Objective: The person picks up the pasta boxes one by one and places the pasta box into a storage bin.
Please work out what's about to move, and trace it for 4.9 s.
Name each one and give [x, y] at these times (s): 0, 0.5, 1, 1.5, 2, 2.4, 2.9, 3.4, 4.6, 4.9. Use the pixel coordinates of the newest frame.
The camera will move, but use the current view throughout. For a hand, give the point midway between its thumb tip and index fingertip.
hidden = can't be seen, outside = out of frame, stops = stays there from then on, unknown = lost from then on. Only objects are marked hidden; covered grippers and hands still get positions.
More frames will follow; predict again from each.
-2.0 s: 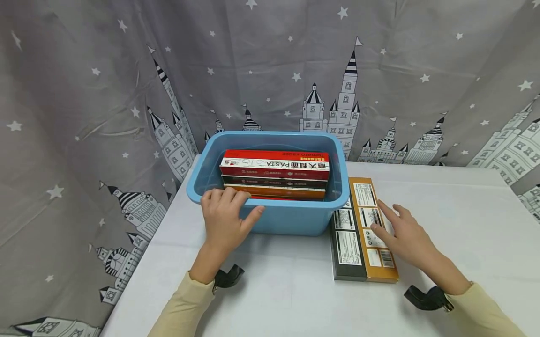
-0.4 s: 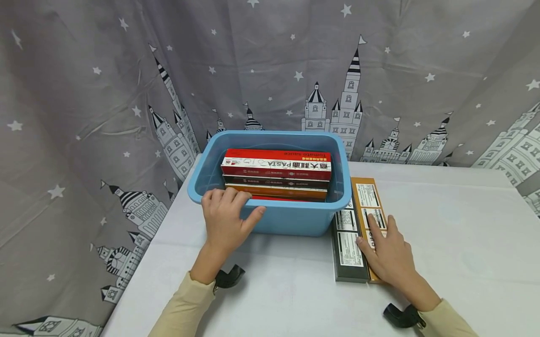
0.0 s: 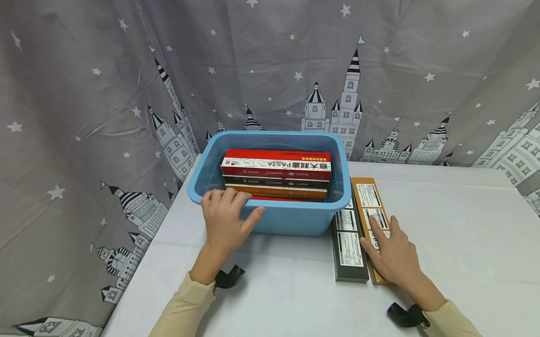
orange pasta box: [377, 227] [383, 226] [395, 222] [398, 219] [399, 215] [399, 215] [406, 195] [410, 166] [323, 150] [303, 156]
right hand: [356, 227] [362, 229] [381, 227] [379, 226] [379, 221] [380, 221] [387, 201] [398, 174] [324, 161] [306, 165]

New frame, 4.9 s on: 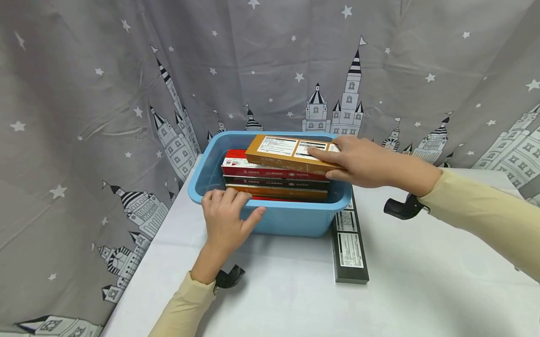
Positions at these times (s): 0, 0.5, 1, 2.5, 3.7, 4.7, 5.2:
orange pasta box: [304, 156] [275, 171] [268, 178] [268, 190] [270, 193] [277, 197] [277, 197]
right hand: [307, 165] [277, 177] [259, 188] [256, 196] [259, 197] [263, 195] [281, 187]

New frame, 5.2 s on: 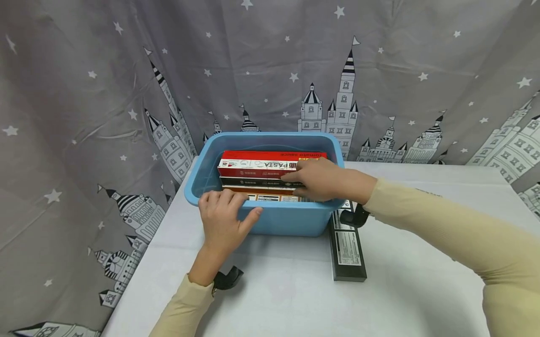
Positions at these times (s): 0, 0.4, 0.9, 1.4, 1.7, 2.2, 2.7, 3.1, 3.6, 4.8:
black pasta box: [345, 228] [345, 228] [345, 228] [345, 228] [345, 228] [345, 228] [344, 227] [345, 227] [354, 224] [366, 214]
right hand: [277, 188] [306, 176] [347, 176] [355, 192] [346, 202] [332, 215] [324, 226] [324, 227] [341, 225] [349, 219]

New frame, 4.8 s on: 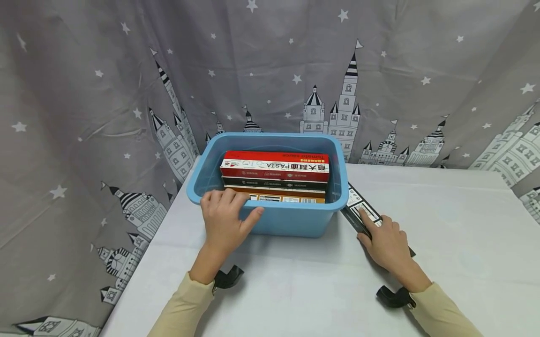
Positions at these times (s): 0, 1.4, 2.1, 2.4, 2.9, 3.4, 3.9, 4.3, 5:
black pasta box: [367, 216] [395, 185] [379, 149] [351, 144] [304, 156] [271, 170] [266, 181] [267, 185] [269, 186]
right hand: [350, 221] [381, 189] [372, 158] [345, 155] [303, 163] [271, 177] [257, 191] stops

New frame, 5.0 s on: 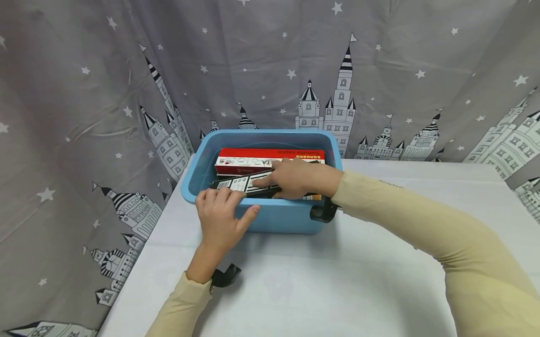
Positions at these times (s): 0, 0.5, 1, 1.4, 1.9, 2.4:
right hand: [253, 193] [256, 195] [259, 193] [267, 191] [306, 169] [344, 168]

